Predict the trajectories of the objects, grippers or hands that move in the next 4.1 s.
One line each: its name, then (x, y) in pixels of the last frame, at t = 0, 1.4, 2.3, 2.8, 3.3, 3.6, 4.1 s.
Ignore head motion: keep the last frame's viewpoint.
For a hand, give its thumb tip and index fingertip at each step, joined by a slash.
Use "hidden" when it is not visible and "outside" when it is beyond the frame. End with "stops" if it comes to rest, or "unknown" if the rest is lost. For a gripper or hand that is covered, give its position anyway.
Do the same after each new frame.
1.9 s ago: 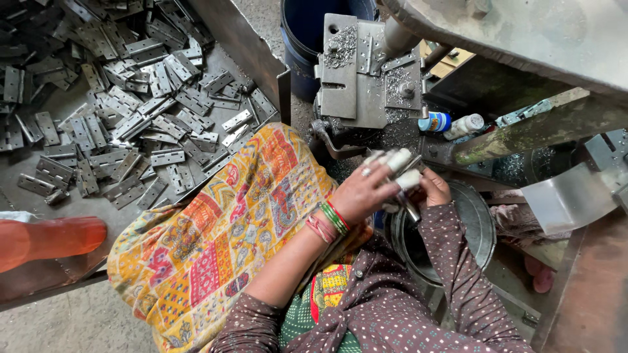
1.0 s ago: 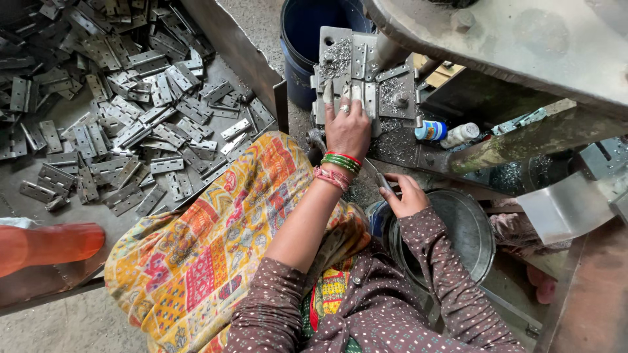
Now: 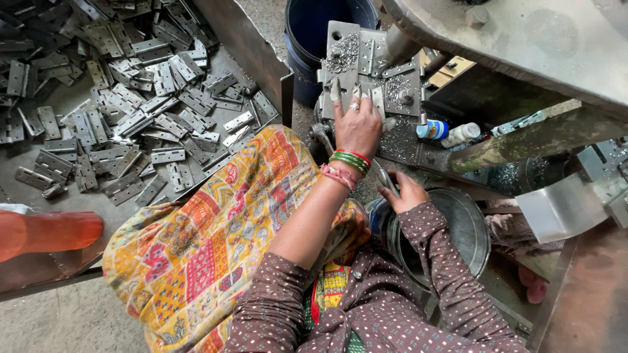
steel hinge: (372, 56) (371, 42) hidden hidden hidden hidden hidden
steel hinge: (375, 102) (370, 74) (373, 62) hidden hidden hidden hidden
steel hinge: hidden hidden hidden (388, 129) (369, 98) (379, 105) (365, 84)
left hand: (371, 115)/(367, 115) (372, 96)/(369, 93) (368, 86)/(365, 87) (377, 135)/(377, 124) (363, 113)/(359, 99) (372, 129)/(367, 120) (376, 109)/(370, 103)
right hand: (381, 188)/(392, 173) (375, 199)/(392, 185) (372, 204)/(389, 189) (377, 195)/(395, 180) (377, 195)/(397, 182) stops

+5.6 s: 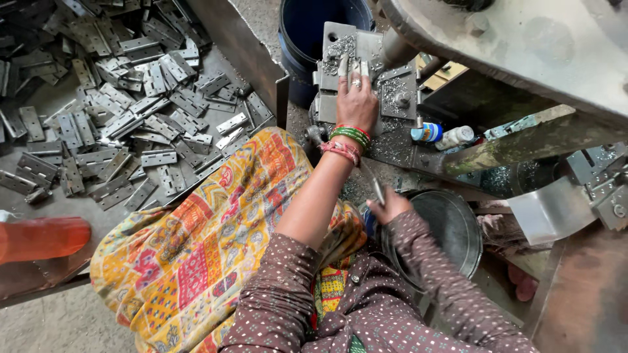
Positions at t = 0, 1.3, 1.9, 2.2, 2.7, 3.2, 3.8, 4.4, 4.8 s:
metal machine lever handle: (376, 187) (396, 170) (401, 168) (398, 170) (386, 176) (375, 179) (365, 192) (364, 192) (374, 184)
steel hinge: (365, 75) (363, 59) (363, 59) (363, 59) (363, 59) (363, 59) (361, 56) (362, 39) (362, 37)
steel hinge: hidden hidden hidden (145, 124) (266, 95) (369, 120) (361, 89) (361, 72) (361, 69)
left hand: (369, 95)/(364, 88) (221, 137)/(208, 125) (187, 123)/(164, 107) (180, 136)/(179, 133) (262, 115)/(251, 86) (366, 142)/(356, 125) (358, 112)/(356, 100) (361, 98)/(357, 89) (355, 101)/(355, 100)
right hand: (367, 201)/(384, 190) (390, 188)/(407, 174) (395, 188)/(412, 174) (391, 188)/(408, 173) (378, 193)/(396, 182) (368, 196)/(389, 185) (361, 203)/(381, 190) (361, 206)/(374, 200) (366, 202)/(386, 193)

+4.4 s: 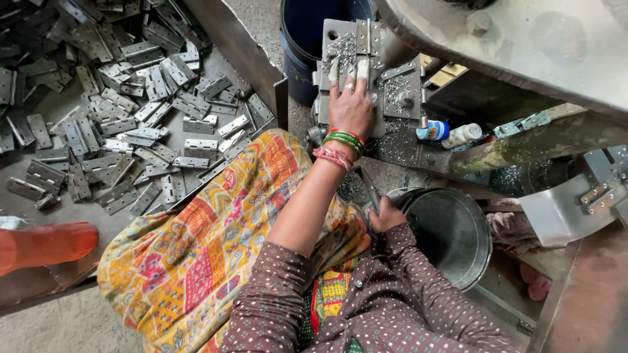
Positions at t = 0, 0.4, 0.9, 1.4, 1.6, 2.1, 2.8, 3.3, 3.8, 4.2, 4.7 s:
metal machine lever handle: (372, 193) (381, 185) (382, 184) (383, 183) (383, 182) (383, 182) (373, 190) (373, 191) (373, 190) (394, 184) (404, 174)
steel hinge: hidden hidden hidden (374, 108) (368, 95) (374, 103) (366, 89) (367, 76) (370, 63) hidden hidden
left hand: (367, 99)/(363, 89) (361, 102)/(360, 100) (362, 106)/(361, 109) (374, 126)/(377, 115) (369, 111)/(367, 107) (366, 128)/(362, 116) (368, 117)/(363, 108) (368, 108)/(364, 104) (369, 96)/(366, 89) (310, 126)/(306, 112) (204, 133)/(194, 127)
right hand: (369, 207)/(382, 201) (374, 204)/(395, 194) (374, 204)/(393, 195) (374, 200)/(395, 190) (375, 199)/(396, 189) (376, 200)/(397, 192) (368, 208)/(383, 194) (367, 206)/(382, 197) (368, 204)/(384, 191) (381, 204)/(398, 192) (396, 194)/(416, 182)

